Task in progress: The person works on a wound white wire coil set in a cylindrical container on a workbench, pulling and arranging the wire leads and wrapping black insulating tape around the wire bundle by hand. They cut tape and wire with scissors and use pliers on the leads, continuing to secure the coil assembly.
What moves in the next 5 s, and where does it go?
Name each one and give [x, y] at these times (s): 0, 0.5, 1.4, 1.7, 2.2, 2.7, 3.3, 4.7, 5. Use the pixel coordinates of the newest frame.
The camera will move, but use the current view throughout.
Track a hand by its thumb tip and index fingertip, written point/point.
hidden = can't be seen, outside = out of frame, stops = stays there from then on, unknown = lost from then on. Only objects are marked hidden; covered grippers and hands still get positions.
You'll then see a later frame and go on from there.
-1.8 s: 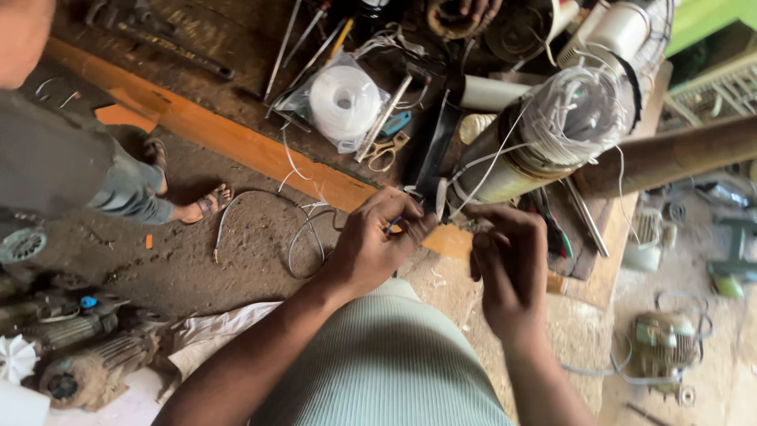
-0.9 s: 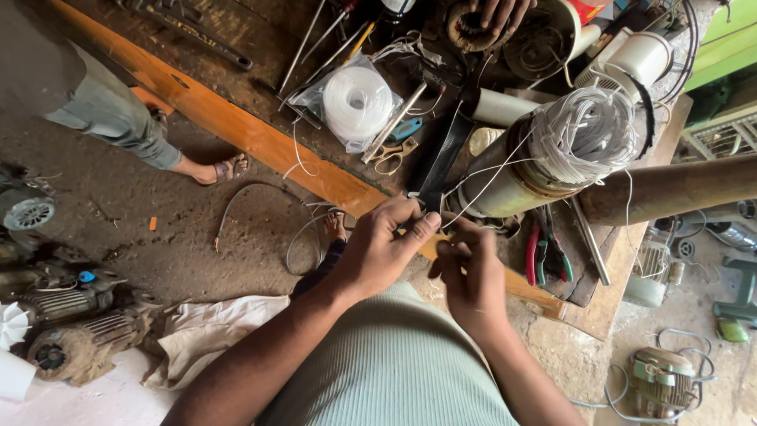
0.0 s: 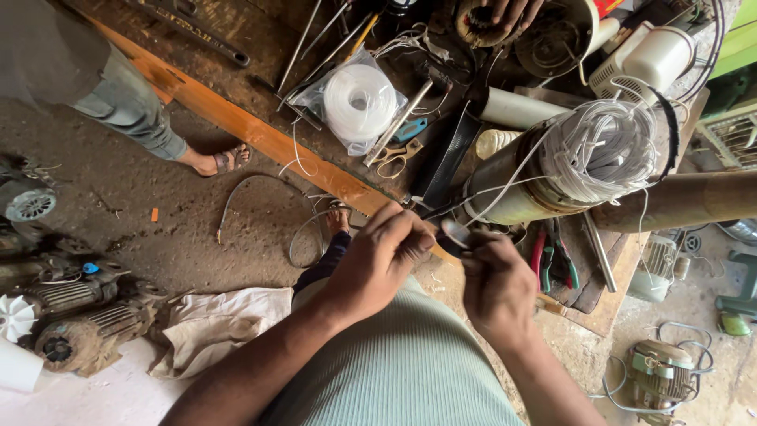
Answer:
black insulating tape roll: [454, 235] [444, 218] [461, 260] [466, 274] [493, 286] [528, 302] [507, 292] [411, 259] [399, 274]
grey cable with taped leads: [423, 225] [420, 236] [453, 249] [456, 254] [455, 251] [446, 261] [420, 275] [388, 252] [381, 244]
left hand: [434, 238]/[424, 239] [434, 240]/[427, 243] [470, 252]/[443, 250] [474, 255]/[457, 241] [460, 243]/[450, 247] [458, 294]/[452, 263] [404, 284]/[414, 271] [386, 257]/[399, 230] [380, 252]/[394, 240]
right hand: [468, 250]/[479, 246] [480, 247]/[487, 230] [464, 269]/[451, 246] [461, 284]/[465, 263] [541, 353]/[503, 343] [566, 290]/[538, 289] [549, 308]/[512, 263] [414, 281]/[412, 272] [393, 310]/[397, 283]

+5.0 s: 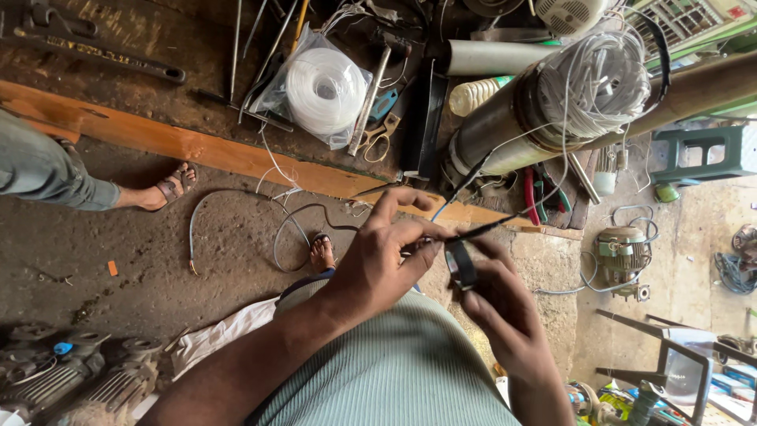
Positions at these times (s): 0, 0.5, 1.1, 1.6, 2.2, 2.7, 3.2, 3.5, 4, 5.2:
black insulating tape roll: [460, 263] [457, 236] [450, 209] [457, 216] [439, 193] [469, 254] [454, 203] [477, 263] [462, 193] [484, 199]
grey cable with taped leads: [435, 240] [433, 232] [451, 233] [438, 235] [443, 222] [450, 237] [468, 231] [458, 231] [470, 225] [452, 213]
left hand: [437, 248]/[447, 232] [443, 237]/[434, 223] [452, 235]/[442, 223] [447, 251]/[447, 231] [438, 226]/[444, 204] [449, 242]/[453, 228] [463, 229]/[455, 223] [450, 235]/[442, 224] [467, 213]/[440, 225] [481, 242]/[470, 236]
right hand: [468, 299]/[460, 271] [478, 246]/[489, 225] [472, 255]/[495, 235] [486, 258]/[503, 231] [483, 244]/[501, 244] [515, 262]/[526, 242] [466, 252]/[482, 243] [499, 267]/[516, 252] [465, 245]/[484, 231] [555, 225]/[551, 201]

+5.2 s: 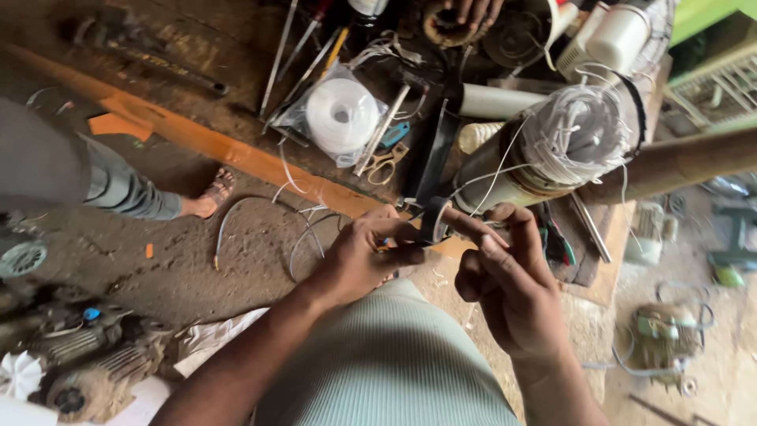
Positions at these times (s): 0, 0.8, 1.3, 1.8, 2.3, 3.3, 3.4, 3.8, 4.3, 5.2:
black insulating tape roll: [434, 220] [445, 221] [457, 254] [440, 218] [433, 209] [452, 259] [453, 260] [467, 295] [530, 217] hidden
grey cable with taped leads: [408, 231] [421, 247] [431, 234] [425, 230] [408, 238] [470, 249] [467, 249] [457, 245] [470, 248] [464, 292]
left hand: [429, 262]/[424, 256] [442, 261]/[432, 254] [436, 248]/[436, 239] [431, 229]/[418, 237] [433, 236]/[418, 237] [484, 261]/[466, 232] [477, 256]/[464, 243] [467, 236]/[457, 242] [480, 256]/[470, 248] [547, 160]/[577, 142]
right hand: [496, 255]/[497, 231] [498, 252]/[500, 236] [486, 248]/[494, 239] [450, 248]/[456, 230] [476, 222]/[479, 205] [469, 280]/[474, 260] [478, 274]/[480, 257] [497, 318]/[478, 296] [540, 214]/[548, 197] [442, 302]/[455, 276]

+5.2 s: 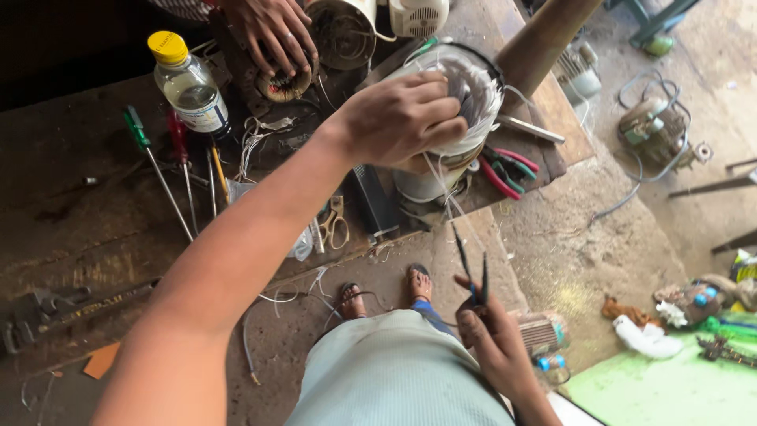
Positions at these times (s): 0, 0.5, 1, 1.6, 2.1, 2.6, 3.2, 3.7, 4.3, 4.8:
grey cable with taped leads: [475, 290] [519, 298] [528, 313] [535, 301] [533, 304] [553, 306] [559, 314] [541, 296] [530, 300] [530, 298]
loose white wire lead: [520, 97] [520, 97] [520, 97] [520, 97] [520, 97] [520, 97] [520, 97] [520, 97] [520, 97] [514, 161]
left hand: [445, 150]/[453, 122] [510, 125]/[488, 106] [477, 157]/[508, 151] [469, 165]/[474, 168] [493, 212]/[553, 208] [553, 324]/[573, 311] [567, 316]/[598, 321] [515, 205]/[519, 201] [532, 36]/[524, 64] [592, 43]/[597, 42]
right hand: [466, 315]/[459, 281] [494, 324]/[525, 283] [523, 337]/[550, 300] [544, 329]/[545, 306] [537, 329]/[545, 324] [541, 333]/[551, 330] [565, 327]/[559, 334] [559, 329]/[559, 323] [543, 335]/[541, 326] [543, 331]/[542, 323]

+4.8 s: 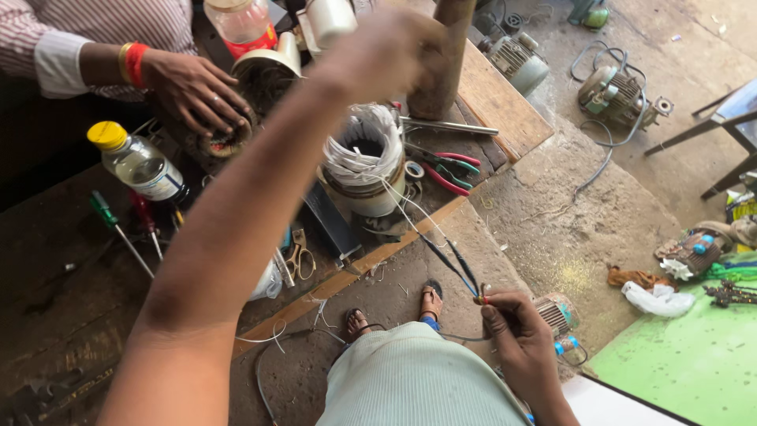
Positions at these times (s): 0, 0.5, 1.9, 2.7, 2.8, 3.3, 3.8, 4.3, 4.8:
loose white wire lead: [433, 152] [442, 223] [442, 245] [474, 292] [480, 297] [487, 320] [492, 320] [470, 300] [469, 297]
left hand: [438, 57]/[445, 55] [422, 194]/[432, 188] [411, 218]/[410, 203] [433, 265]/[457, 245] [439, 265]/[454, 256] [440, 269]/[453, 257] [441, 273]/[447, 259] [445, 274]/[444, 259] [448, 270]/[460, 264]
right hand: [487, 314]/[486, 306] [497, 305]/[496, 295] [481, 295]/[477, 280] [477, 293]/[474, 289] [476, 294]/[474, 293] [481, 299]/[470, 275] [476, 307]/[472, 292] [483, 298]/[468, 290] [468, 288]/[468, 282]

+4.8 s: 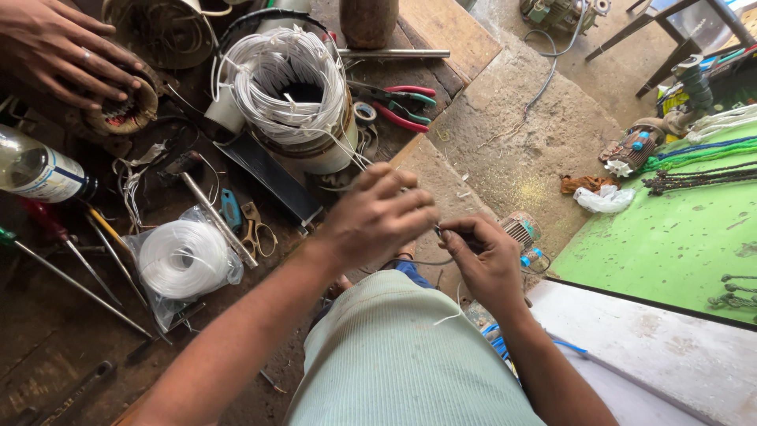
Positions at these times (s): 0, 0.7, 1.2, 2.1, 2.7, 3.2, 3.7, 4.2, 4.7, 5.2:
grey cable with taped leads: [439, 231] [331, 226] stops
loose white wire lead: [447, 243] [421, 221] [415, 192] [352, 217] [383, 161] [437, 143] [461, 141] [446, 163] [464, 169] [438, 175]
small metal blade: hidden hidden hidden hidden hidden hidden [451, 165] [414, 161] [517, 147] hidden
left hand: [424, 224]/[436, 215] [409, 229]/[404, 224] [373, 165]/[360, 161] [344, 212]/[338, 213] [370, 178]/[352, 179] [417, 154]/[404, 149] [417, 159]/[405, 152] [401, 176]/[390, 170] [419, 201]/[394, 216] [393, 207]/[373, 222]
right hand: [447, 236]/[445, 229] [452, 244]/[439, 232] [491, 228]/[485, 234] [314, 89]/[318, 80] [337, 81]/[342, 68] [469, 110]/[445, 98] [473, 178]/[432, 151] [431, 178]/[401, 154] [530, 166]/[513, 140] [498, 182]/[488, 159]

